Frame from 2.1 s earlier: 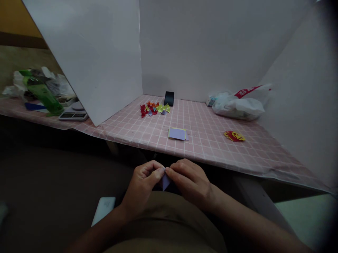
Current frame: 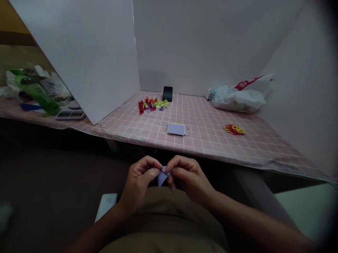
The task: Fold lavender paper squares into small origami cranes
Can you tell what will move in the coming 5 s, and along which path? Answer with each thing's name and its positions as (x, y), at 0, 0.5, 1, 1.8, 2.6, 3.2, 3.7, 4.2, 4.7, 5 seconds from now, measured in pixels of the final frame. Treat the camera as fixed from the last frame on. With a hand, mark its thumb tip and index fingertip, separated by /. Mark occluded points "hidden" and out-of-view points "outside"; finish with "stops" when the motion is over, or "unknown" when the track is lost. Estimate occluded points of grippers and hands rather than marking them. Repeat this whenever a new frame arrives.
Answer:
folded lavender paper: (163, 176) (162, 174) (161, 170) (162, 169) (160, 174) (158, 169) (158, 166) (159, 169) (160, 171) (160, 172)
left hand: (159, 168)/(160, 170) (160, 165)/(162, 165) (157, 163)/(156, 160) (161, 165)/(160, 167) (160, 165)/(159, 172) (155, 160)/(154, 170) (157, 160)/(156, 170) (160, 162)/(160, 167) (162, 163)/(160, 169) (163, 164)/(162, 171)
right hand: (169, 170)/(168, 172) (171, 170)/(160, 173) (171, 162)/(164, 159) (167, 165)/(169, 174) (163, 168)/(164, 175) (166, 162)/(169, 171) (167, 163)/(166, 164) (166, 166)/(164, 166) (167, 166)/(165, 171) (168, 167)/(164, 167)

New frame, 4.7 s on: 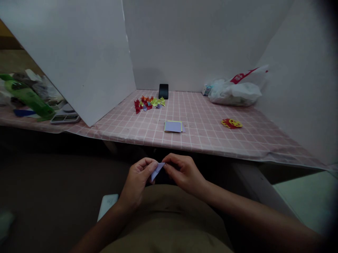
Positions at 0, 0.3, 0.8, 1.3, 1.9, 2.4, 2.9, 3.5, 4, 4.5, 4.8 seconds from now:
folded lavender paper: (157, 169) (157, 171) (158, 174) (158, 176) (156, 178) (157, 178) (158, 180) (155, 179) (157, 178) (158, 175) (157, 174)
left hand: (158, 162)/(157, 168) (160, 163)/(159, 169) (161, 166)/(160, 173) (160, 166)/(158, 175) (160, 166)/(155, 176) (161, 168)/(157, 176) (162, 169)/(159, 178) (160, 167)/(155, 178) (160, 167)/(157, 176) (159, 167)/(156, 177) (157, 165)/(154, 175)
right hand: (164, 165)/(162, 169) (164, 165)/(161, 165) (162, 166)/(163, 168) (163, 166)/(163, 169) (161, 167)/(163, 173) (162, 165)/(166, 173) (160, 166)/(167, 175) (159, 170)/(162, 174) (159, 170)/(164, 174) (158, 166)/(166, 175) (160, 162)/(167, 174)

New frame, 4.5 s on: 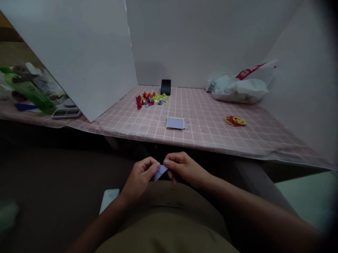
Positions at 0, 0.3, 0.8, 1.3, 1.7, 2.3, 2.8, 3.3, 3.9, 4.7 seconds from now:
right hand: (161, 162)/(168, 171) (162, 158)/(169, 170) (163, 158)/(167, 168) (164, 164)/(160, 165) (162, 165)/(162, 168) (166, 166)/(164, 170) (164, 168)/(161, 166) (160, 171)/(160, 164) (161, 168)/(160, 164) (161, 166)/(160, 164)

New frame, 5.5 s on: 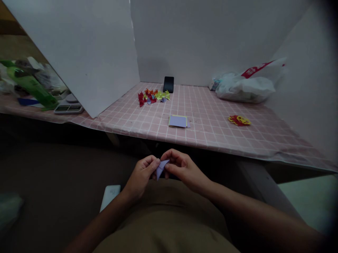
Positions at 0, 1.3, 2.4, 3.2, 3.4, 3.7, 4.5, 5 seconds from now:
left hand: (162, 160)/(157, 170) (162, 161)/(161, 167) (163, 163)/(160, 170) (162, 163)/(161, 169) (163, 164)/(161, 166) (160, 163)/(155, 157) (160, 162)/(156, 169) (160, 161)/(155, 170)
right hand: (163, 168)/(162, 162) (167, 163)/(163, 165) (164, 162)/(167, 168) (165, 161)/(169, 168) (163, 165)/(167, 169) (164, 162)/(168, 166) (160, 167)/(166, 171) (161, 160)/(170, 171)

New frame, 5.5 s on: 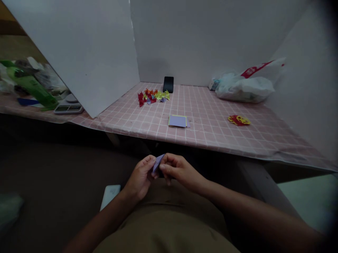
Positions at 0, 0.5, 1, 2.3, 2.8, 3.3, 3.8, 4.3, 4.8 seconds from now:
folded lavender paper: (157, 163) (160, 163) (160, 164) (155, 167) (155, 168) (156, 168) (156, 168) (155, 166) (160, 172)
left hand: (159, 158)/(155, 166) (162, 160)/(159, 168) (161, 159)/(158, 167) (156, 162)/(155, 168) (156, 162)/(156, 167) (157, 162)/(156, 167) (158, 159)/(156, 167) (155, 157)/(153, 164) (163, 164)/(160, 168)
right hand: (158, 167)/(161, 169) (157, 168)/(160, 170) (157, 167)/(160, 169) (161, 168)/(159, 168) (165, 173)/(158, 171) (165, 173)/(160, 171) (164, 173)/(160, 172) (164, 164)/(164, 165) (164, 165)/(165, 164)

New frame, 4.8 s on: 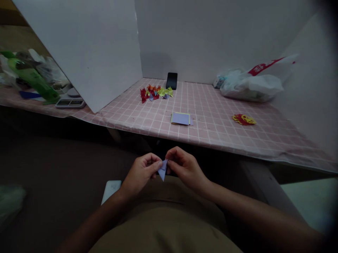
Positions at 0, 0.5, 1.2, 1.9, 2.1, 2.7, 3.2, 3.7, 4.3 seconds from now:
folded lavender paper: (163, 169) (162, 169) (163, 171) (161, 174) (160, 175) (163, 178) (163, 176) (163, 172) (162, 166)
left hand: (165, 162)/(162, 165) (164, 162)/(166, 166) (165, 164)/(166, 167) (163, 166)/(160, 172) (163, 166)/(159, 172) (167, 169)/(163, 174) (166, 166)/(161, 172) (164, 164)/(162, 170) (161, 160)/(156, 167)
right hand: (167, 162)/(167, 161) (165, 162)/(168, 166) (168, 162)/(168, 167) (163, 164)/(166, 171) (163, 162)/(166, 171) (162, 164)/(169, 173) (162, 163)/(169, 170) (163, 161)/(169, 169) (165, 154)/(169, 165)

